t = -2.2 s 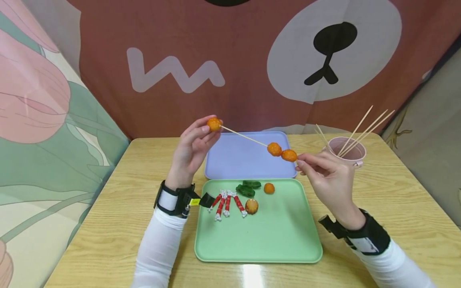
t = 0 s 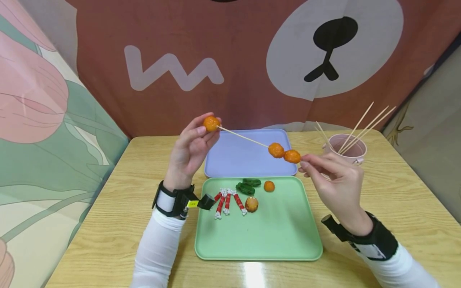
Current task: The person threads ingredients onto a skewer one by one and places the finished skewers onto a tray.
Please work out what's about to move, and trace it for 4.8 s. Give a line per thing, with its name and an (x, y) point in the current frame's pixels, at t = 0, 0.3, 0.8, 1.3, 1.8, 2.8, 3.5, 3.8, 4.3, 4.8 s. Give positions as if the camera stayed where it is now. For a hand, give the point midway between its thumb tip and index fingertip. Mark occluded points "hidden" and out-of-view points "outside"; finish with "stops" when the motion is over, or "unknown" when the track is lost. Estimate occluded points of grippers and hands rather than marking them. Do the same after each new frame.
orange food ball: (292, 157) (294, 155) (293, 155) (293, 157) (295, 154) (284, 152) stops
orange food ball: (277, 150) (278, 148) (277, 149) (277, 151) (279, 147) (268, 147) stops
right hand: (307, 164) (307, 162) (308, 163) (308, 164) (309, 162) (297, 160) stops

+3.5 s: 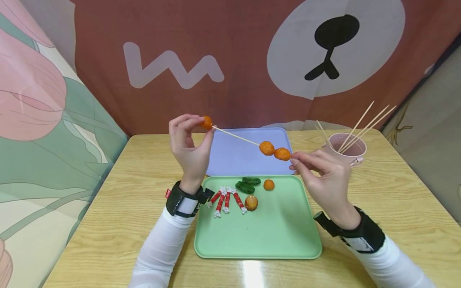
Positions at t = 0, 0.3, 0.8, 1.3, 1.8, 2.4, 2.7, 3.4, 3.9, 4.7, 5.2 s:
wooden skewer: (251, 142) (251, 142) (251, 141) (253, 141) (253, 140) (254, 140) (254, 140) (251, 142) (252, 142) (282, 142) (289, 147)
orange food ball: (282, 154) (282, 154) (283, 154) (285, 153) (284, 153) (284, 153) (284, 153) (281, 155) (278, 158) (306, 156) (312, 160)
orange food ball: (267, 148) (267, 148) (268, 148) (269, 148) (269, 146) (269, 147) (270, 147) (265, 149) (265, 150) (293, 149) (299, 153)
orange food ball: (206, 122) (208, 122) (208, 121) (209, 123) (220, 125) (229, 129) (233, 132) (250, 142) (252, 142) (280, 141) (287, 146)
left hand: (209, 122) (212, 124) (207, 123) (205, 119) (219, 123) (227, 129) (232, 132) (249, 143) (251, 143) (269, 174) (274, 187)
right hand: (295, 161) (295, 161) (296, 161) (298, 161) (297, 160) (297, 160) (297, 160) (293, 162) (289, 166) (317, 161) (322, 165)

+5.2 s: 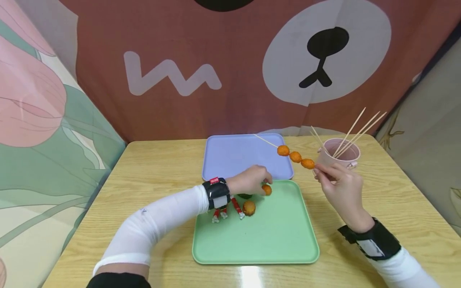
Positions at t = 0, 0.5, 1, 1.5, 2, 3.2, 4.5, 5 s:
wooden skewer: (285, 151) (285, 152) (281, 142) (272, 139) (265, 130) (253, 138) stops
orange food ball: (308, 164) (307, 164) (304, 155) (296, 151) (291, 144) (282, 150) stops
orange food ball: (295, 157) (295, 156) (291, 149) (283, 145) (278, 137) (267, 144) stops
orange food ball: (283, 150) (282, 151) (279, 142) (270, 138) (264, 130) (252, 138) stops
orange food ball: (267, 190) (267, 189) (260, 173) (241, 150) (219, 129) (210, 118) (227, 127) (232, 131)
left hand: (271, 191) (270, 192) (266, 175) (244, 151) (218, 127) (209, 116) (226, 127) (231, 132)
right hand: (318, 169) (317, 168) (314, 161) (307, 156) (301, 149) (293, 154) (293, 156) (293, 157)

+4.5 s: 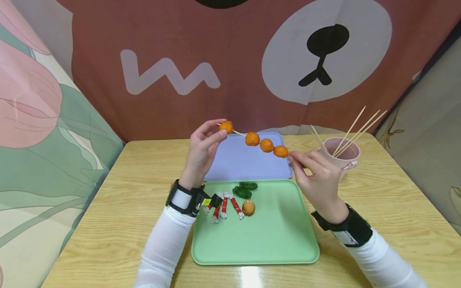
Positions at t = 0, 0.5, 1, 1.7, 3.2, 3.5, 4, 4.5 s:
wooden skewer: (254, 139) (253, 140) (251, 142) (252, 147) (277, 155) stops
orange food ball: (281, 151) (281, 152) (278, 154) (274, 165) (282, 165) stops
orange food ball: (267, 146) (266, 147) (264, 148) (263, 156) (279, 157) stops
orange food ball: (252, 139) (253, 140) (250, 142) (252, 147) (275, 150) stops
orange food ball: (226, 127) (232, 131) (236, 134) (241, 138) (272, 144) stops
left hand: (225, 126) (230, 132) (237, 135) (241, 138) (194, 148) (182, 153) (165, 159) (165, 159)
right hand: (293, 156) (293, 157) (290, 159) (284, 173) (288, 174) (288, 174) (286, 175) (283, 174)

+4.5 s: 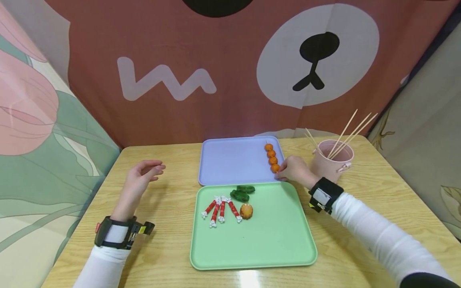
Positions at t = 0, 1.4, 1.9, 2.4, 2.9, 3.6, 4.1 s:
left hand: (162, 164) (213, 148) (226, 150) (234, 157) (234, 154) (238, 142) (245, 132)
right hand: (279, 176) (311, 135) (312, 135) (314, 133) (320, 130) (338, 122) (358, 122)

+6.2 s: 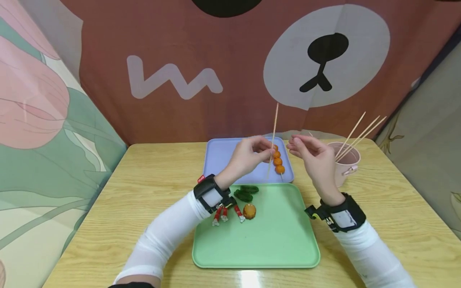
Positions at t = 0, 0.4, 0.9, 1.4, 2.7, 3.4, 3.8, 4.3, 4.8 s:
wooden skewer: (273, 142) (262, 141) (251, 142) (253, 145) (280, 149) (275, 152) (276, 150) (274, 142) (270, 137)
golden-brown cake-shaped food piece: (249, 211) (249, 211) (249, 211) (249, 211) (249, 211) (250, 210) (251, 202) (245, 180) (232, 161)
left hand: (277, 151) (268, 143) (257, 142) (260, 146) (253, 212) (254, 213) (254, 204) (246, 178) (233, 161)
right hand: (297, 140) (291, 156) (288, 173) (288, 177) (315, 176) (312, 178) (312, 176) (311, 169) (307, 164)

